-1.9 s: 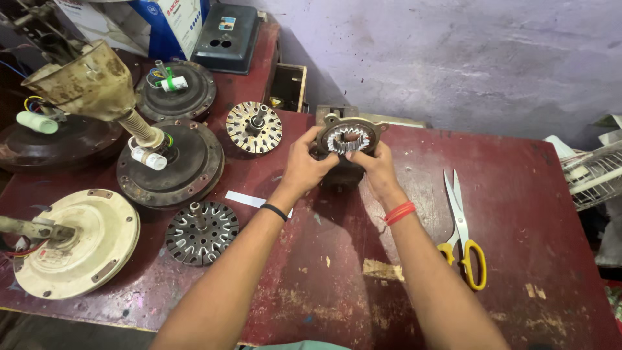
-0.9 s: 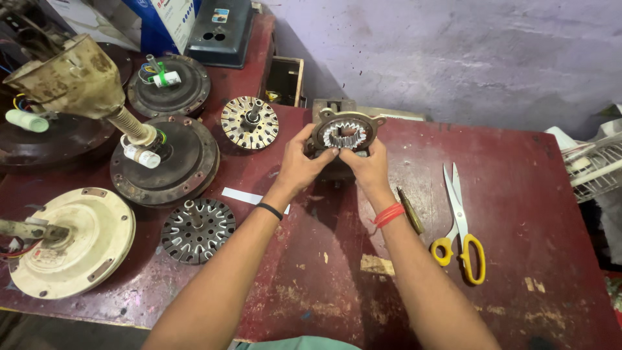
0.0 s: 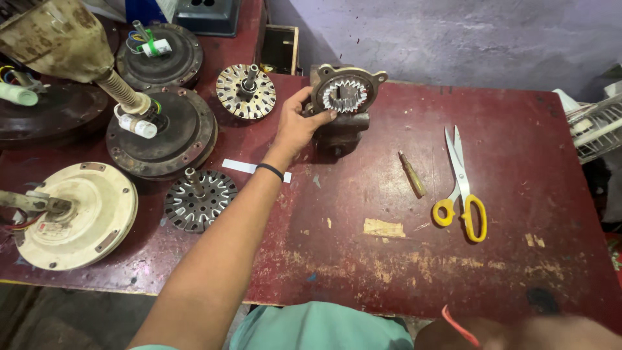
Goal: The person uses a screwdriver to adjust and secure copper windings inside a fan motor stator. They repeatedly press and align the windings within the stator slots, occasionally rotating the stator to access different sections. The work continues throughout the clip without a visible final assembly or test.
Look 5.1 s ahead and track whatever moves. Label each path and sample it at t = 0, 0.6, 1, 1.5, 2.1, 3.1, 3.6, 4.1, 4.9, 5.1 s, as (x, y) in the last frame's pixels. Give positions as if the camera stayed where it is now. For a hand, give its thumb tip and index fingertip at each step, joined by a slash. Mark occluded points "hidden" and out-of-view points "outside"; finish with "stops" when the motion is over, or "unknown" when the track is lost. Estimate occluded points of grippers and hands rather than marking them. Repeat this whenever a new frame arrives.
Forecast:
thin copper wire: hidden hidden hidden (326, 157) (328, 160) hidden hidden (377, 172) (358, 124) (353, 112)
left hand: (335, 115)/(330, 96) (337, 115)/(332, 99) (334, 115)/(330, 100) (335, 117)/(326, 87) stops
right hand: (333, 264)/(328, 258) (328, 148)/(343, 138) (419, 172)/(385, 137) (401, 146)/(406, 129) (330, 108)/(368, 86) (310, 157)/(320, 152) (365, 226)/(336, 170) (326, 138)/(329, 125) (360, 112)/(364, 107) (353, 105)/(357, 100)

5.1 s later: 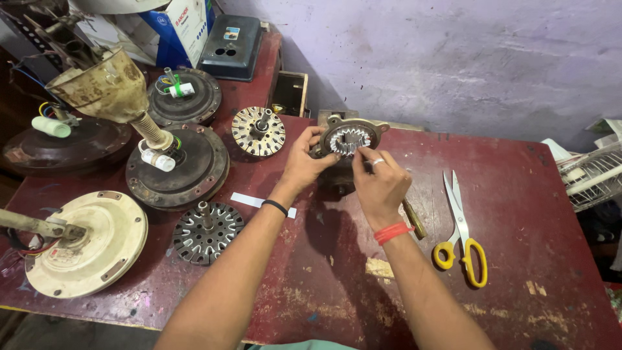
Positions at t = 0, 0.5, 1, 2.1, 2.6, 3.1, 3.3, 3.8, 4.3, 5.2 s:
thin copper wire: (356, 158) hidden hidden hidden hidden hidden hidden hidden hidden (327, 187)
left hand: (339, 157)/(330, 130) (339, 157)/(329, 133) (340, 155)/(329, 133) (340, 157)/(335, 135) (336, 156)/(334, 133) (335, 158)/(341, 138) (336, 158)/(340, 142) (334, 160)/(338, 138) (341, 155)/(338, 133) (339, 159)/(338, 138)
right hand: (356, 152)/(360, 148) (348, 145)/(352, 142) (374, 168)/(376, 153) (349, 151)/(350, 155) (339, 149)/(341, 144) (336, 151)/(339, 145) (333, 162)/(338, 148) (336, 162)/(335, 159) (333, 173)/(332, 171) (348, 157)/(359, 130)

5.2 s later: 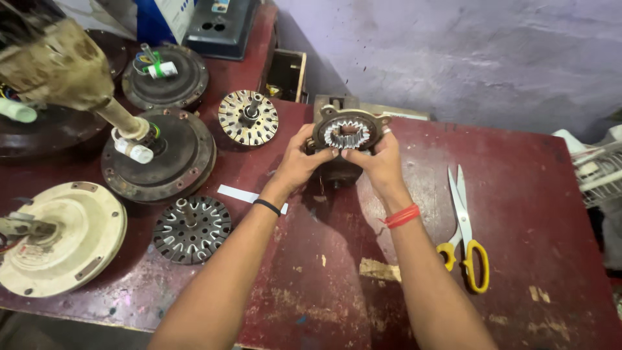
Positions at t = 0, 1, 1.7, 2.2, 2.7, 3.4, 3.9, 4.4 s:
thin copper wire: (322, 183) (326, 196) (323, 204) (323, 178) (334, 207) (325, 177) (328, 216) (334, 175)
left hand: (336, 153)/(335, 130) (339, 163)/(342, 141) (331, 164)/(336, 126) (330, 157)/(334, 124) (329, 162)/(335, 128) (328, 158)/(335, 144) (331, 159)/(336, 143) (332, 161)/(336, 129)
right hand: (345, 151)/(358, 122) (350, 161)/(352, 136) (342, 161)/(344, 139) (340, 159)/(343, 136) (339, 159)/(344, 135) (350, 186)/(343, 175) (324, 194)/(320, 184) (335, 191)/(331, 183)

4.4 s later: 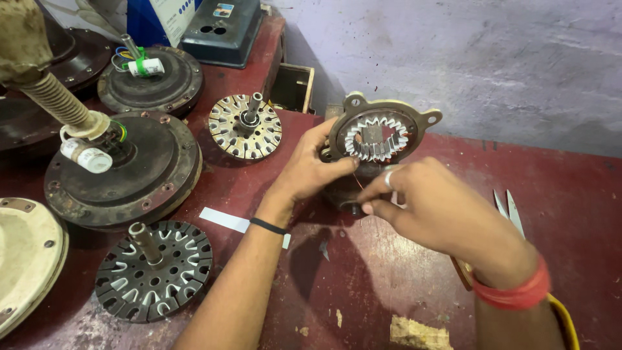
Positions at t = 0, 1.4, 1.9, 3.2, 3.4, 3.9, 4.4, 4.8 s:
thin copper wire: (359, 183) (354, 204) (394, 163) hidden hidden hidden (359, 256) (365, 165)
left hand: (355, 164)/(361, 122) (352, 160)/(360, 130) (355, 164)/(359, 135) (355, 162)/(363, 131) (357, 161)/(366, 117) (360, 158)/(367, 116) (358, 162)/(359, 126) (359, 162)/(365, 128)
right hand: (363, 205)/(355, 193) (345, 189)/(360, 192) (422, 167)/(419, 169) (378, 145)/(377, 140) (368, 139)/(373, 134) (367, 158)/(373, 147) (364, 143)/(366, 136) (368, 146)/(368, 138)

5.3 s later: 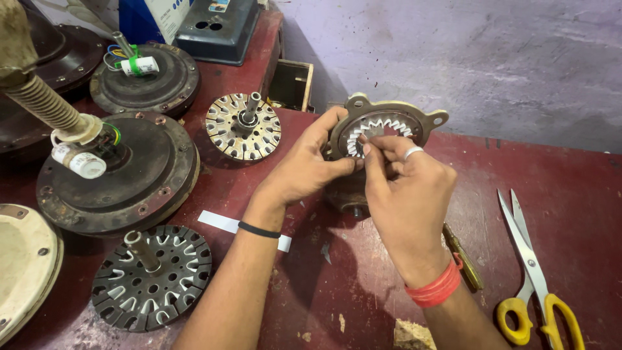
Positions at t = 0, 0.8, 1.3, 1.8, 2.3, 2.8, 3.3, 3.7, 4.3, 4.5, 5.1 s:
thin copper wire: (358, 170) (370, 146) (369, 150) (371, 148) (368, 164) (369, 198) (356, 157) (353, 158) (353, 163) (354, 160) (348, 160)
left hand: (360, 164)/(362, 128) (360, 165)/(370, 135) (360, 163)/(368, 127) (360, 162)/(368, 138) (362, 163)/(372, 136) (348, 170)/(358, 117) (325, 130)/(364, 129) (319, 110)/(359, 123) (322, 91)/(365, 127) (327, 94)/(373, 133) (333, 100)/(368, 120)
right hand: (371, 144)/(374, 139) (374, 140)/(379, 136) (375, 140)/(378, 137) (377, 137)/(379, 137) (374, 169)/(376, 155) (363, 160)/(364, 164) (359, 155)/(361, 155) (356, 158)/(358, 158) (356, 168)/(356, 159) (357, 162)/(359, 159) (350, 160)/(364, 161)

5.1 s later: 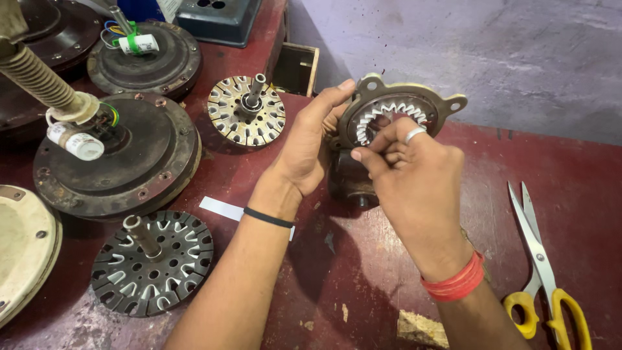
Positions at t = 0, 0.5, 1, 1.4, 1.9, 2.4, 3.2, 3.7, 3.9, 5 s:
thin copper wire: (358, 149) (363, 146) (366, 158) (361, 161) (363, 162) (368, 196) (366, 203) (364, 204) (367, 205) hidden
left hand: (344, 83)/(380, 106) (343, 92)/(377, 111) (340, 94)/(360, 96) (341, 95)/(364, 108) (358, 138)/(370, 132) (374, 155)/(370, 124) (371, 152)/(378, 113) (368, 152)/(369, 120) (369, 153)/(368, 120) (355, 163)/(337, 171)
right hand: (360, 148)/(375, 149) (369, 143)/(370, 131) (373, 163)/(371, 162) (367, 170)/(363, 169) (367, 188)/(363, 172) (418, 155)/(431, 118) (381, 158)/(384, 119) (384, 152)/(387, 108) (383, 153)/(387, 109) (379, 150)/(379, 125)

